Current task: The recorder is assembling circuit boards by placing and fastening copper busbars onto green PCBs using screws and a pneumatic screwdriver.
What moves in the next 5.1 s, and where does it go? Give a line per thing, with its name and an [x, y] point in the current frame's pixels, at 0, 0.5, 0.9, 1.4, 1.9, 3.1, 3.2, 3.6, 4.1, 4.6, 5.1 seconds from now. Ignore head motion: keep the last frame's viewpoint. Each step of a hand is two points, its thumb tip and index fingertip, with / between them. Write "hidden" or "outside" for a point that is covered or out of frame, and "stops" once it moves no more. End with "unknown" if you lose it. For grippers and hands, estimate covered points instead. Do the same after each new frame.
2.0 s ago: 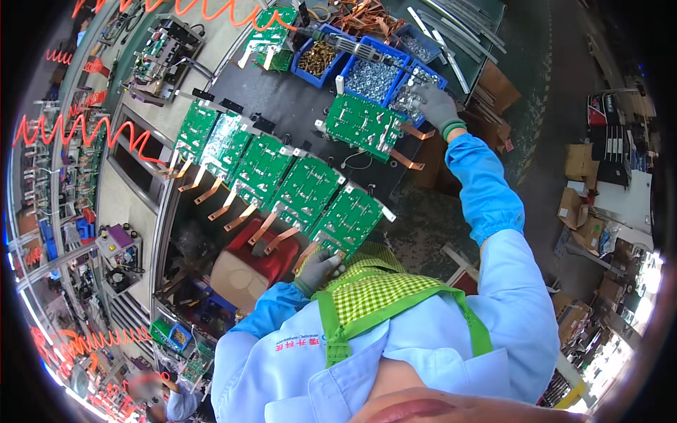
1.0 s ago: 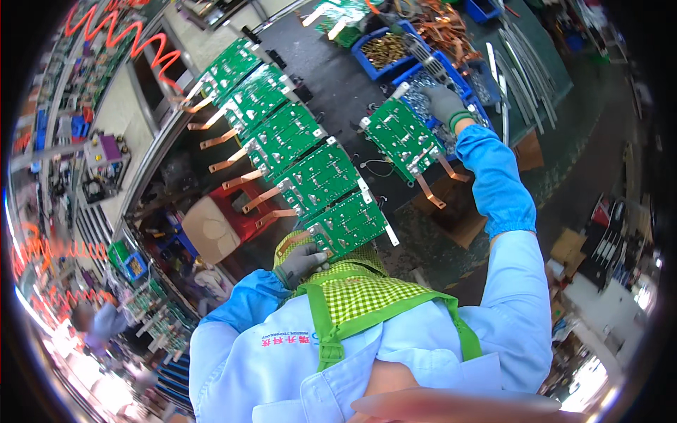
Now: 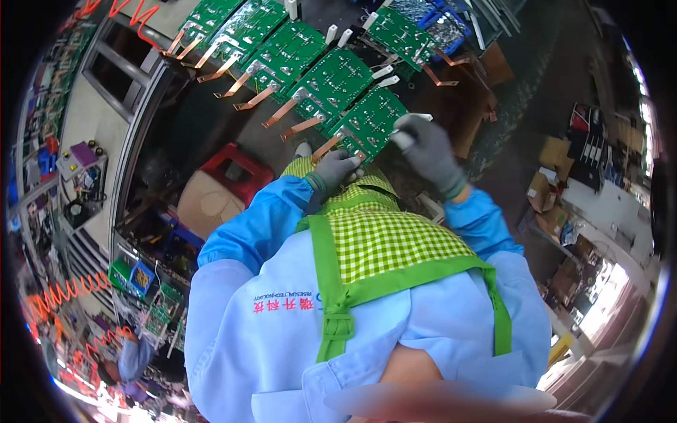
left hand: [359, 161]/[360, 165] [362, 159]/[363, 162] [362, 158]/[364, 161] [362, 160]/[364, 163] [360, 162]/[363, 161] [298, 96]/[305, 83] [327, 10]/outside [361, 21]/[366, 21] [354, 32]/[353, 32] outside [92, 19]/[106, 8]
right hand: [401, 134]/[402, 122] [368, 156]/[370, 148] [371, 159]/[372, 152] [369, 160]/[370, 154] [362, 156]/[373, 152] [468, 122]/[469, 127] [469, 101]/[471, 108] [461, 40]/[467, 47] [413, 1]/outside outside outside

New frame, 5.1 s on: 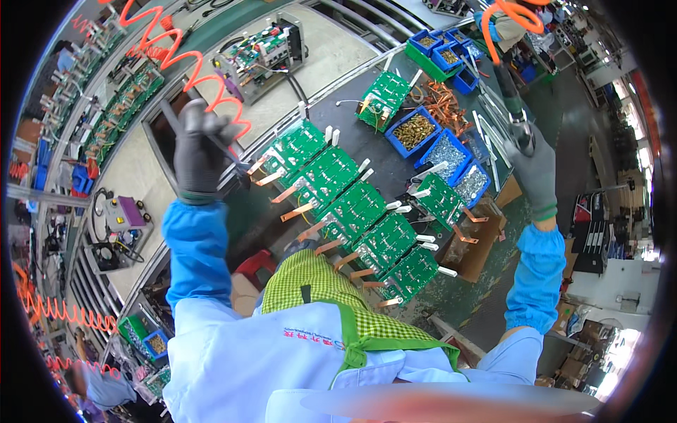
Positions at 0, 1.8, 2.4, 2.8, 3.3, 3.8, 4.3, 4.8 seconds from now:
pneumatic screwdriver: [517, 118] [304, 19] [237, 72] [228, 82] [222, 81] [230, 87] [224, 76] [230, 90]
small steel wrench: [207, 137] [220, 144] hidden hidden hidden [263, 181] [261, 179] [271, 202]
left hand: [196, 110]/[210, 105] [232, 134]/[238, 132] [257, 176]/[263, 173] [272, 169]/[282, 170] [271, 164]/[280, 171] [273, 166]/[281, 171] [272, 166]/[281, 172] [280, 191]/[291, 192]
right hand: [515, 143]/[522, 122] [369, 116]/[391, 68] [259, 101]/[280, 66] [248, 109]/[270, 77] [239, 112]/[261, 82] [247, 112]/[256, 96] [249, 104]/[264, 81] [277, 120]/[298, 93]

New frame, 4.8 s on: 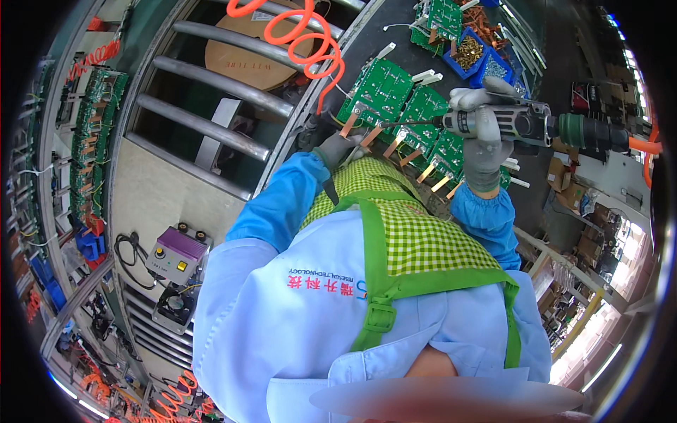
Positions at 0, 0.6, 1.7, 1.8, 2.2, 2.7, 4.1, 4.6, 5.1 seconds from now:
pneumatic screwdriver: [525, 124] [511, 123] [543, 142] [541, 147] [535, 154] [530, 150] [547, 172] [543, 172] [544, 161]
small steel wrench: [351, 154] [367, 155] [363, 158] [372, 159] [377, 161] [379, 161] [395, 169] stops
left hand: [360, 140]/[367, 136] [368, 129]/[379, 131] [373, 142]/[380, 139] [380, 143]/[385, 140] [382, 137]/[393, 143] [387, 140]/[394, 143] [404, 152]/[410, 155] stops
right hand: [486, 115]/[489, 77] [464, 116]/[470, 78] [511, 131]/[515, 97] [512, 137]/[518, 104] [493, 138]/[508, 108] [491, 136]/[497, 110] [519, 166]/[526, 133] [507, 164]/[523, 133] [512, 158]/[517, 130]

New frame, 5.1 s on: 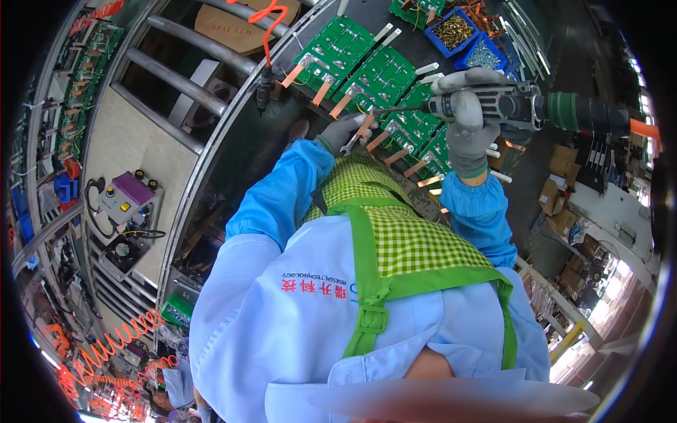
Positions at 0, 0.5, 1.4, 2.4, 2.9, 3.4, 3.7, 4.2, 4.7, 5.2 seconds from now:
pneumatic screwdriver: [514, 107] [501, 121] [496, 97] [502, 98] [539, 134] [528, 146] [528, 152] [522, 150] stops
small steel wrench: [353, 140] [350, 138] [353, 139] [350, 133] [336, 134] [362, 153] stops
left hand: [363, 113]/[373, 123] [363, 113]/[372, 117] [363, 117]/[375, 120] [365, 114]/[374, 117] [348, 126]/[354, 125] [371, 136]/[380, 135] [373, 136]/[379, 132] [371, 131]/[381, 135] stops
right hand: [463, 96]/[473, 65] [439, 102]/[456, 68] [446, 93]/[449, 68] [456, 90]/[460, 58] [487, 115]/[490, 85] [488, 138]/[492, 99] [490, 149]/[490, 100] [480, 148]/[484, 98] [474, 136]/[478, 102] [474, 137]/[480, 102]

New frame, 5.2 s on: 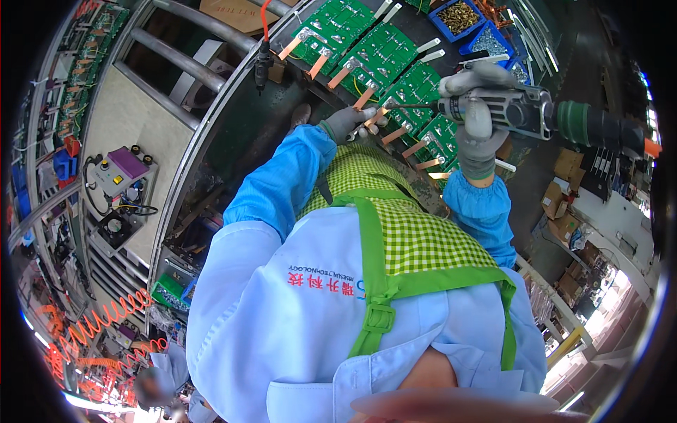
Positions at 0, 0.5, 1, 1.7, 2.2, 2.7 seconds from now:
pneumatic screwdriver: [523, 112] [554, 159] [536, 166] [539, 163] [543, 149] [544, 147]
small steel wrench: [360, 128] [365, 145] [369, 158] [381, 151] [384, 154] [381, 149]
left hand: [371, 109]/[382, 112] [377, 127]/[382, 130] [372, 146]/[380, 146] [398, 130]/[404, 139] [399, 134]/[407, 135] [394, 129]/[402, 130]
right hand: [473, 99]/[479, 66] [517, 145]/[526, 104] [498, 150]/[509, 110] [500, 145]/[512, 109] [505, 135]/[513, 110] [505, 135]/[510, 102]

